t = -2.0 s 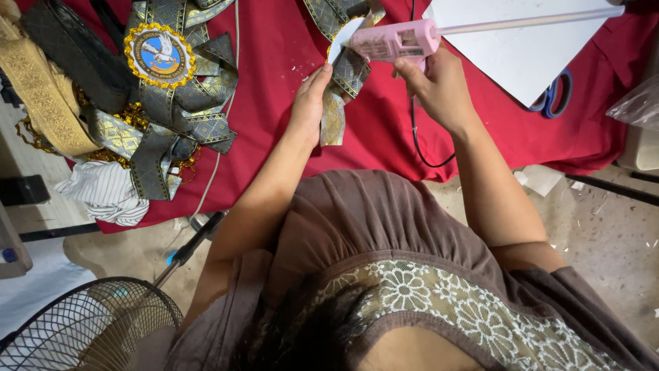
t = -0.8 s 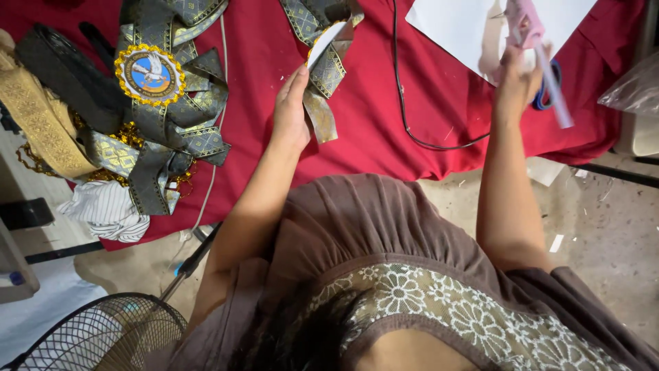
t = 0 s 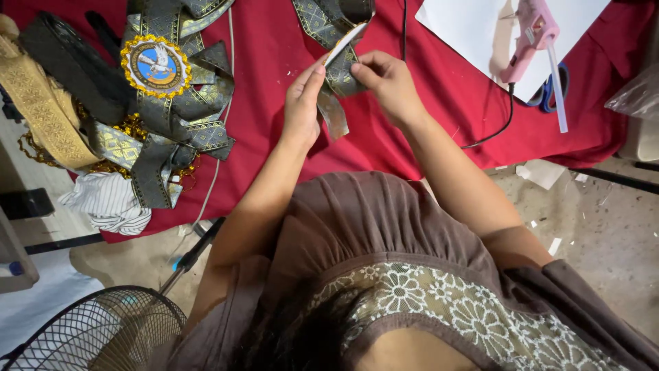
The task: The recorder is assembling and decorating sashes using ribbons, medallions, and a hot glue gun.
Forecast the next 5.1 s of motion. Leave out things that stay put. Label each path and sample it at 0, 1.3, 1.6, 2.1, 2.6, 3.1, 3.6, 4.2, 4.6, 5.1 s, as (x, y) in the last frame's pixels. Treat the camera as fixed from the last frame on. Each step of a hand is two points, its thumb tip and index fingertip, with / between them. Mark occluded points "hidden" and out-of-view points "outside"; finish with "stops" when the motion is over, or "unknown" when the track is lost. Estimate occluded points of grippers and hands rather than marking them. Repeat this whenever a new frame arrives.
pink hot glue gun: (535, 35) (535, 35) (535, 35) (535, 35) (535, 35) (535, 35) (535, 35) (544, 17) (503, 17) (440, 42)
grey-gold ribbon sash with medallion: (342, 46) (356, 62) (361, 68) (362, 61) (356, 66) (370, 54) (368, 56) (357, 53) (349, 54) (348, 54)
left hand: (319, 67)/(330, 54) (331, 84)/(330, 54) (334, 88)/(342, 61) (331, 77)/(343, 60) (334, 80)/(344, 66) (377, 65)/(368, 23) (376, 77)/(370, 75) (358, 72)/(353, 71) (352, 75)/(347, 75) (353, 75)/(347, 72)
right hand: (355, 68)/(352, 65) (368, 79)/(356, 82) (378, 77)/(365, 79) (391, 73)/(371, 81) (390, 71)/(372, 74) (395, 70)/(389, 69) (400, 71)/(391, 71) (526, 33)/(542, 17) (502, 35)/(521, 20) (443, 57)/(452, 38)

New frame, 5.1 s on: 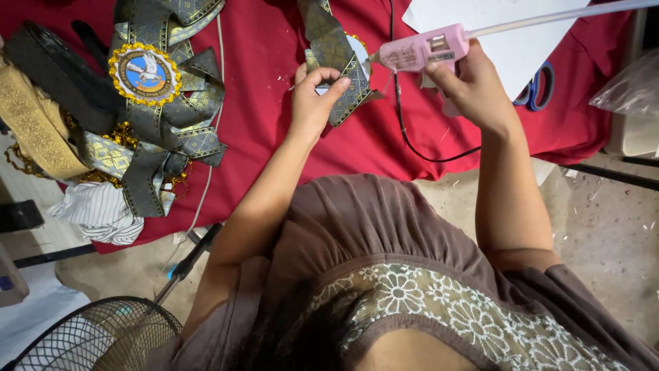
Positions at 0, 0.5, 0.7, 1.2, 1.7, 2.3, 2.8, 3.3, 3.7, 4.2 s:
pink hot glue gun: (427, 50) (414, 52) (414, 61) (455, 51) (524, 33) stops
grey-gold ribbon sash with medallion: (340, 62) (338, 63) (338, 62) (340, 60) (343, 57) (348, 61) (347, 67) (354, 83) (360, 69) (343, 63)
left hand: (345, 82)/(339, 79) (345, 82)/(339, 79) (345, 82)/(339, 79) (344, 79)/(338, 78) (344, 79)/(341, 76) (351, 84)/(346, 80) (348, 86)/(344, 78) (348, 89)/(344, 87) (341, 85)/(339, 82) (320, 80)/(319, 77)
right hand: (431, 64)/(440, 46) (419, 70)/(425, 65) (418, 81)/(426, 79) (449, 73)/(453, 56) (501, 53)/(537, 42) (391, 75)/(393, 58) (380, 74)/(371, 78) (404, 62)/(367, 77) (379, 82)/(355, 86) (433, 57)/(424, 76)

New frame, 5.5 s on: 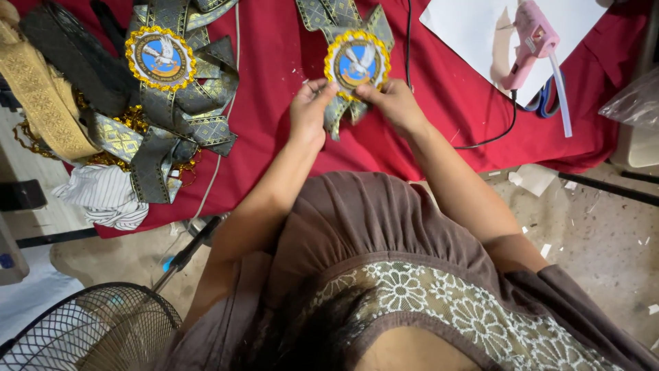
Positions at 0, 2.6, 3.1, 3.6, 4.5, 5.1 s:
grey-gold ribbon sash with medallion: (356, 64) (329, 94) (321, 42) (338, 57) (363, 75) (363, 75)
left hand: (331, 84)/(327, 81) (331, 95)/(324, 67) (340, 104)/(337, 71) (318, 65)/(310, 40) (335, 147)/(336, 135) (382, 153)/(384, 144)

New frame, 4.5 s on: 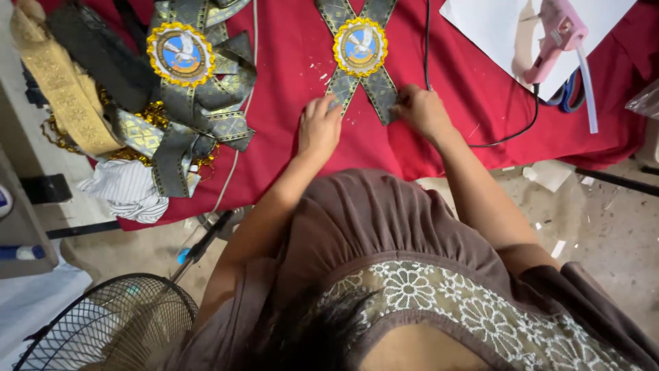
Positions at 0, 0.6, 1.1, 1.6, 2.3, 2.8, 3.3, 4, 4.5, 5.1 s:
grey-gold ribbon sash with medallion: (359, 46) (359, 46) (359, 46) (359, 46) (359, 46) (359, 46) (359, 46) (350, 28) (351, 59) (355, 71)
white paper circle: outside outside outside outside outside outside outside (439, 27) stops
left hand: (339, 118)/(340, 106) (385, 124)/(387, 116) (401, 114)/(407, 111) (405, 101)/(409, 102) outside outside (287, 44)/(294, 51) (344, 45)/(351, 11) (339, 66)/(329, 40) (344, 112)/(343, 82)
right hand: (394, 108)/(403, 99) (391, 113)/(384, 124) (411, 115)/(419, 127) (413, 106)/(432, 104) (374, 57)/(360, 48) outside outside (427, 49)/(424, 41) (385, 67)/(381, 61) (395, 115)/(397, 120)

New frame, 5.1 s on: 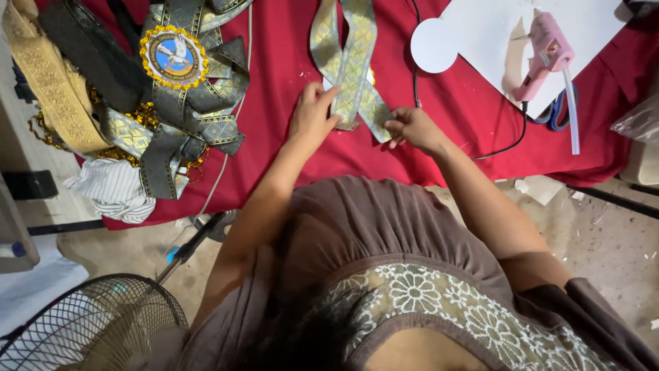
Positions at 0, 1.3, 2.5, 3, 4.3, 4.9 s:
pink hot glue gun: (548, 52) (548, 52) (548, 52) (548, 52) (462, 26) (388, 19)
white paper circle: (435, 45) (379, 65) (357, 71) (352, 73) (364, 134) (355, 101)
left hand: (337, 119)/(336, 89) (321, 53)/(318, 48) (348, 96)/(354, 78) (361, 101)/(350, 77) (354, 116)/(353, 112) (358, 74)/(351, 69)
right hand: (388, 123)/(390, 128) (394, 91)/(391, 82) (364, 110)/(356, 95) (521, 97)/(535, 99) (478, 49)/(477, 51) (418, 38)/(417, 41)

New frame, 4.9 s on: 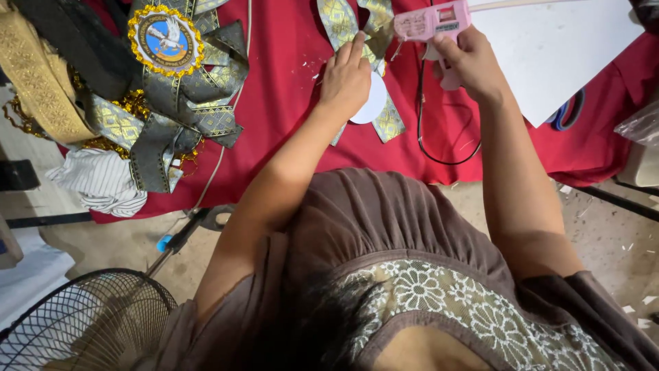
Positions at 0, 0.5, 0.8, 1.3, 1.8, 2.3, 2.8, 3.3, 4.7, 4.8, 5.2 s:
pink hot glue gun: (432, 23) (433, 21) (431, 23) (403, 23) (401, 23) (416, 35) (422, 54) (406, 67) (363, 40) (364, 38) (375, 33)
white paper circle: (364, 98) (365, 99) (365, 98) (361, 139) stops
left hand: (368, 70)/(361, 64) (366, 72)/(362, 65) (366, 72)/(362, 63) (364, 115)/(358, 107) (364, 115)/(360, 108) (364, 116)/(359, 112) (364, 117)/(358, 109) (365, 121)/(361, 115) (367, 127)/(366, 119) stops
right hand: (437, 37)/(434, 39) (439, 34)/(435, 40) (436, 34)/(432, 38) (404, 39)/(409, 34) (402, 36)/(413, 35) (417, 46)/(425, 42) (424, 67)/(429, 64) (411, 81)/(417, 73) (372, 54)/(379, 47) (371, 51)/(381, 42) (383, 43)/(389, 37)

